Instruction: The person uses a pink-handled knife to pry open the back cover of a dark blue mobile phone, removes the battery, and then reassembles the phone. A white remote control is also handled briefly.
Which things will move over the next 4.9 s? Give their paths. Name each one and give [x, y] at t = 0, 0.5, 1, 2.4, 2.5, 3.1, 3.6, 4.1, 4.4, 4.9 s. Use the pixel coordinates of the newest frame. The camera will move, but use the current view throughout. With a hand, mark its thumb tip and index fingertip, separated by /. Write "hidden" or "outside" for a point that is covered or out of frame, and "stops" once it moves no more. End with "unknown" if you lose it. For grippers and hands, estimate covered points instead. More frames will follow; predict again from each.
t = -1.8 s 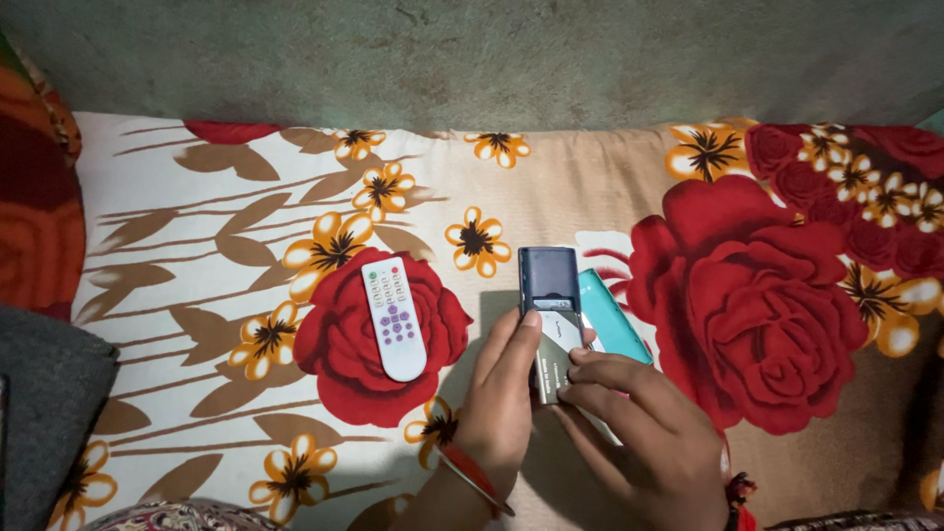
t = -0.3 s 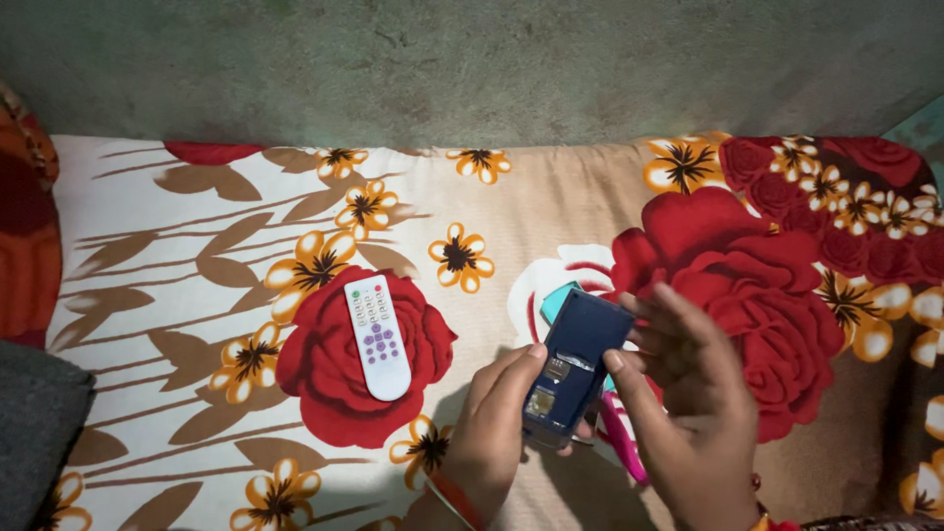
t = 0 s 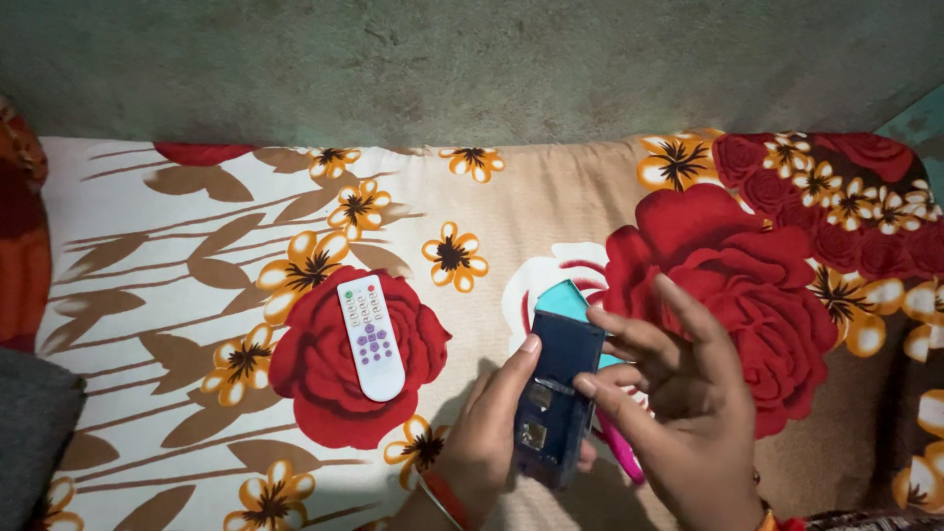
dark blue mobile phone: [558, 398] [562, 383] [576, 378] [598, 389] [595, 387] [593, 384] [591, 382] [602, 421] [555, 343] [571, 341]
left hand: [521, 343]/[587, 370] [519, 366]/[545, 350] [547, 376]/[571, 367] [575, 371]/[609, 376] [570, 368]/[605, 370] [553, 363]/[605, 373] [540, 349]/[618, 372] [550, 414]/[623, 378] [535, 380]/[536, 288] [563, 397]/[538, 292]
right hand: [596, 387]/[662, 278] [606, 392]/[660, 291] [616, 395]/[680, 336] [626, 350]/[612, 312] [626, 353]/[612, 311] [632, 356]/[624, 320] [639, 357]/[638, 324] [648, 391]/[644, 339] [690, 382]/[646, 324] [655, 395]/[657, 315]

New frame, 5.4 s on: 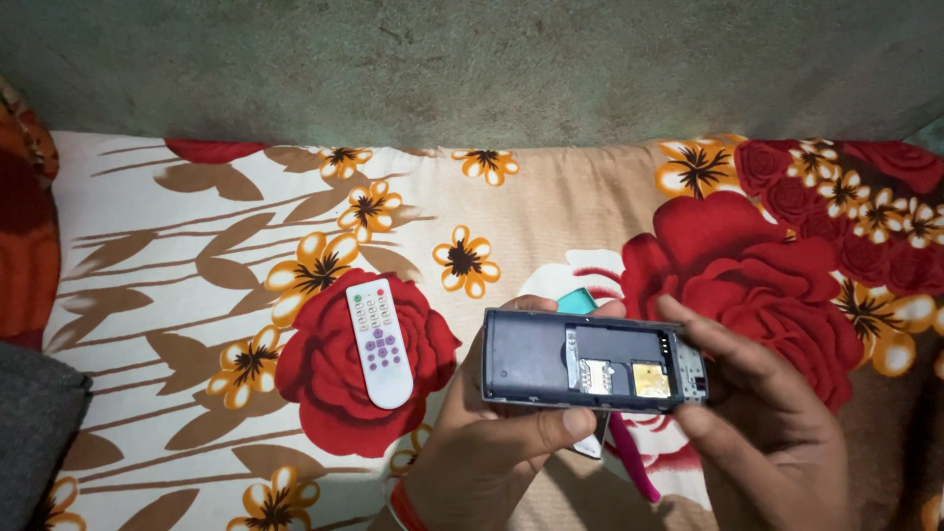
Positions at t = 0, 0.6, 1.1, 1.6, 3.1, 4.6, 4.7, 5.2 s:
dark blue mobile phone: [593, 361] [570, 353] [537, 339] [553, 353] [567, 363] [577, 400] stops
pink-handled knife: [622, 440] [792, 362] [883, 320] [761, 433] [757, 445] [752, 430] [759, 434] [773, 436]
left hand: [577, 423]/[557, 307] [560, 418]/[539, 307] [541, 392]/[504, 294] [557, 405]/[531, 309] [574, 412]/[545, 322] [581, 450]/[557, 367] stops
right hand: [703, 411]/[695, 331] [608, 461]/[626, 420] [827, 388]/[835, 374] [805, 417]/[816, 408] [752, 388]/[771, 364] [733, 439]/[745, 415] [737, 450]/[746, 420] [738, 442]/[754, 430]

